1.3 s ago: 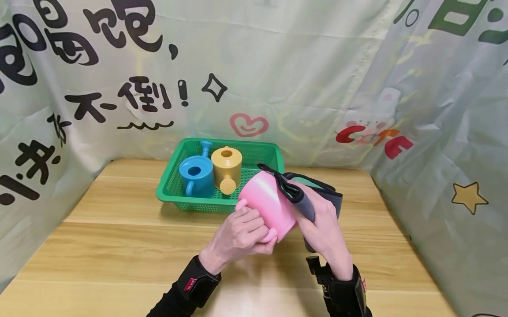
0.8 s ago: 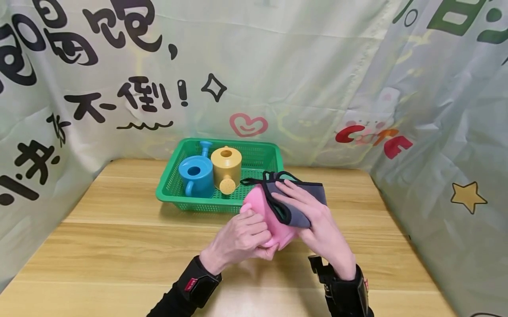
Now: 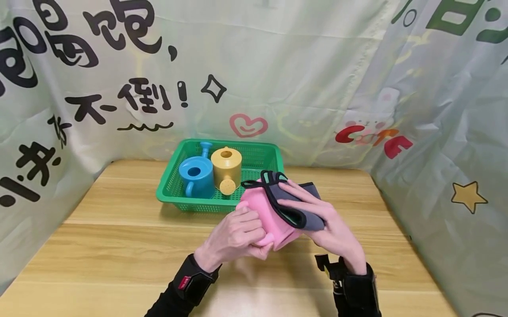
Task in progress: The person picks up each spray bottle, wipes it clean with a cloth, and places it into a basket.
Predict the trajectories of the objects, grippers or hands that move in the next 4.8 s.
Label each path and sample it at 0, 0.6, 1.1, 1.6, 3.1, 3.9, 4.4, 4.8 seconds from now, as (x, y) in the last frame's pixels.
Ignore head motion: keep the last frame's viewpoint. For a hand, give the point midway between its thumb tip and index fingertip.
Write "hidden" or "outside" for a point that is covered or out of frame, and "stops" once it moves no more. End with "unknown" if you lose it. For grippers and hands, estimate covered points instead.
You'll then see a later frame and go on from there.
pink watering can: (268, 217) (262, 225) (262, 218) (260, 215) (261, 221) (261, 216) (269, 220) (267, 234)
dark gray cloth: (292, 201) (284, 209) (284, 205) (283, 203) (280, 203) (284, 202) (288, 204) (283, 208)
right hand: (291, 215) (274, 232) (276, 227) (276, 221) (274, 219) (278, 212) (279, 209) (275, 229)

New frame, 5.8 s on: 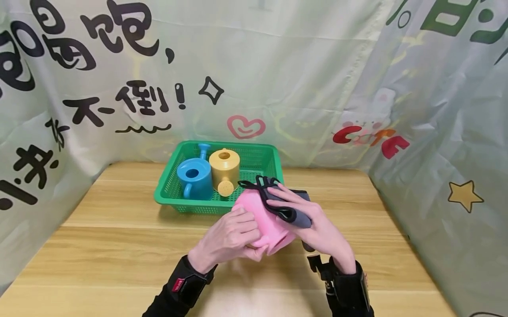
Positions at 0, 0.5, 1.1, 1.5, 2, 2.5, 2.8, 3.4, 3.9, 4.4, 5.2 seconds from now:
pink watering can: (265, 221) (264, 222) (259, 217) (255, 217) (256, 215) (257, 213) (253, 216) (254, 216) (257, 214) (256, 213) (254, 204)
left hand: (262, 243) (262, 243) (258, 240) (256, 238) (254, 237) (253, 236) (257, 235) (255, 236) (254, 237) (253, 236) (250, 228)
right hand: (277, 216) (274, 219) (274, 218) (273, 229) (274, 224) (276, 219) (268, 228) (269, 223) (275, 218) (274, 217) (283, 201)

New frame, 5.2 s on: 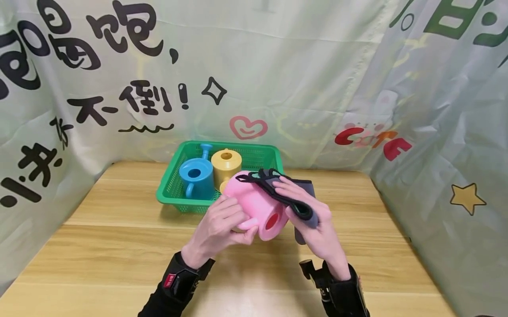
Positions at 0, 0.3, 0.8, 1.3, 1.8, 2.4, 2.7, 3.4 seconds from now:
pink watering can: (256, 204) (252, 199) (246, 188) (237, 176) (252, 170) (262, 173) (262, 178) (254, 180)
dark gray cloth: (292, 199) (310, 194) (336, 185) (358, 185) (356, 188) (352, 189) (344, 189) hidden
left hand: (252, 227) (249, 219) (238, 207) (220, 187) (247, 170) (265, 180) (265, 188) unknown
right hand: (286, 202) (326, 181) (385, 179) (410, 181) (404, 178) (396, 177) (385, 175) unknown

